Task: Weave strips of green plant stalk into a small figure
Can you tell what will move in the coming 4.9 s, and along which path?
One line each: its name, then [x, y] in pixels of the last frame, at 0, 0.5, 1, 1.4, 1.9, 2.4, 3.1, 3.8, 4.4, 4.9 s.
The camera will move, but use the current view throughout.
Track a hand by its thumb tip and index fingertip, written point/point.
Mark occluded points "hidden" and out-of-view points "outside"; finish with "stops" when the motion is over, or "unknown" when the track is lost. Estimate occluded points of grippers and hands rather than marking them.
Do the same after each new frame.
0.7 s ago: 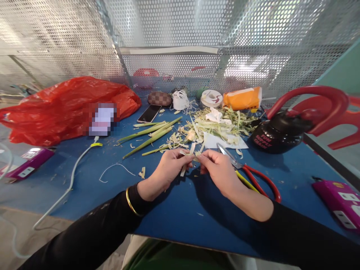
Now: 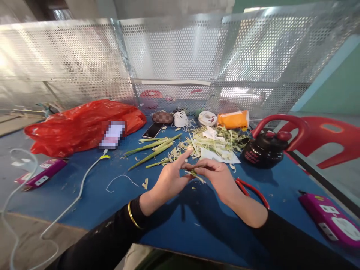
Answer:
left hand: [192, 177]/[193, 150] [200, 171]/[201, 169] [198, 175]/[198, 176] [197, 176]/[195, 180] [197, 176]/[197, 180] [199, 179]/[196, 183] [200, 179]/[193, 174] [192, 168]/[192, 160] [193, 171]/[192, 164] [193, 171]/[192, 164]
right hand: [195, 169]/[194, 169] [198, 168]/[196, 172] [197, 166]/[199, 171] [191, 172]/[188, 174] [194, 171]/[193, 176] [195, 169]/[199, 178] [193, 173]/[191, 172] [197, 169]/[197, 165] [197, 171]/[192, 171] [196, 171]/[194, 171]

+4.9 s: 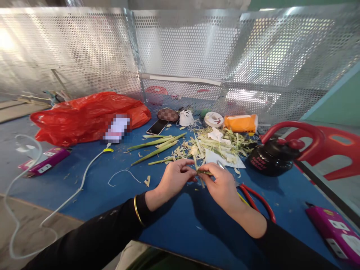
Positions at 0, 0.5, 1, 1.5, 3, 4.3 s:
left hand: [197, 172]/[197, 165] [189, 163]/[189, 155] [159, 184]/[164, 182] [164, 191]/[166, 203] [184, 195]/[182, 188] [194, 187]/[190, 191]
right hand: [201, 172]/[198, 172] [200, 175]/[198, 170] [202, 185]/[198, 188] [199, 186]/[196, 191] [200, 188]/[198, 195] [207, 137]/[207, 140]

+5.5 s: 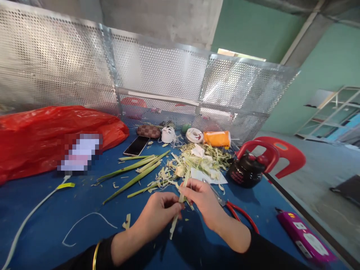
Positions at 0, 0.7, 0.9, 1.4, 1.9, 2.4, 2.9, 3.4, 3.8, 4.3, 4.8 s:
flat pale leaf strip: [181, 201] [171, 185] [170, 180] [171, 176] stops
crumpled white tissue: [198, 151] [198, 151] [198, 151] [198, 151] [197, 151] [178, 152] stops
left hand: [183, 205]/[180, 215] [176, 184]/[174, 194] [171, 179]/[162, 169] [174, 190]/[171, 183] [175, 193]/[174, 189] [175, 194]/[176, 194] [176, 195]/[177, 196] [177, 196]/[179, 200] stops
right hand: [180, 188]/[185, 197] [227, 167]/[226, 169] [223, 174]/[219, 174] [206, 164]/[198, 165] [200, 155]/[200, 154] [187, 158]/[185, 155] [217, 151]/[213, 148] [209, 149]/[211, 146] [216, 146]/[216, 146] [199, 148]/[201, 145] [208, 134]/[207, 136]

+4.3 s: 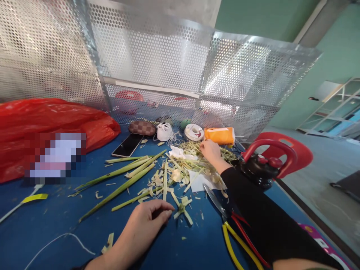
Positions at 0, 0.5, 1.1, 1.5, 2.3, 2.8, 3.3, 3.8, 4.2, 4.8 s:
thin pale leaf strip: hidden hidden hidden hidden [206, 140] [181, 179] [181, 204] [187, 211] [194, 186] hidden
thin green stalk: [130, 202] [130, 202] [130, 202] [130, 202] [130, 202] [130, 202] [130, 202] [130, 202] [141, 199] hidden
left hand: [171, 211]/[174, 214] [171, 211]/[174, 214] [171, 211]/[175, 215] [171, 211]/[174, 214] [171, 211]/[174, 215] [174, 206]/[174, 203] [175, 225]/[175, 227] [182, 239]/[181, 241] [142, 185]/[145, 188] [144, 183]/[147, 187]
right hand: [199, 147]/[201, 144] [210, 132]/[208, 134] [214, 134]/[211, 133] [199, 147]/[201, 144] [201, 143]/[205, 147] [177, 182]/[181, 186] [177, 210]/[182, 222] [179, 222]/[190, 236] [215, 178]/[209, 180] [190, 210]/[185, 199]

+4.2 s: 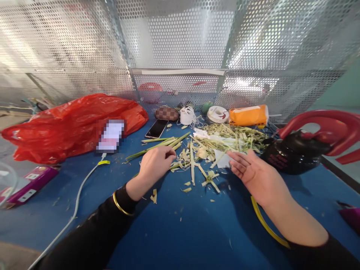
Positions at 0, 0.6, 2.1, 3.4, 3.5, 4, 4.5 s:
broad pale green husk: [177, 141] [177, 141] [173, 144] [214, 171] [205, 179] [206, 180] [208, 185]
left hand: [173, 156]/[174, 158] [174, 153]/[177, 158] [165, 150]/[165, 152] [215, 186]/[203, 185] [220, 204]/[205, 188] [203, 179]/[200, 172] [196, 185]/[208, 178]
right hand: [243, 150]/[236, 153] [216, 175]/[211, 168] [222, 163]/[215, 164] [206, 188]/[208, 192] [203, 200]/[206, 202] [215, 183]/[220, 191] [215, 182]/[221, 191]

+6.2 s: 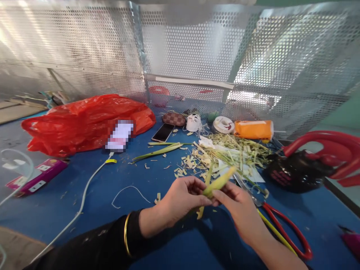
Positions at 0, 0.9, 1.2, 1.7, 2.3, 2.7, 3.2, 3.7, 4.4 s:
long tapered green husk: [208, 192] [215, 197] [213, 209] [220, 211] [181, 164] stops
long tapered green husk: [159, 152] [159, 152] [159, 152] [159, 152] [161, 151] [157, 138] [201, 161] [199, 178] [202, 175]
left hand: [215, 202]/[207, 191] [211, 207]/[203, 201] [197, 187]/[200, 197] [196, 182]/[197, 190] [162, 151]/[163, 145] [152, 144]/[149, 127] [179, 158]/[186, 158] [188, 168]/[196, 172] [199, 179]/[191, 176]
right hand: [211, 190]/[209, 190] [219, 197]/[219, 192] [231, 233]/[218, 223] [230, 216]/[223, 212] [217, 192]/[215, 183] [212, 196]/[210, 189] [232, 187]/[232, 174] [208, 200]/[203, 196] [215, 195]/[218, 207]

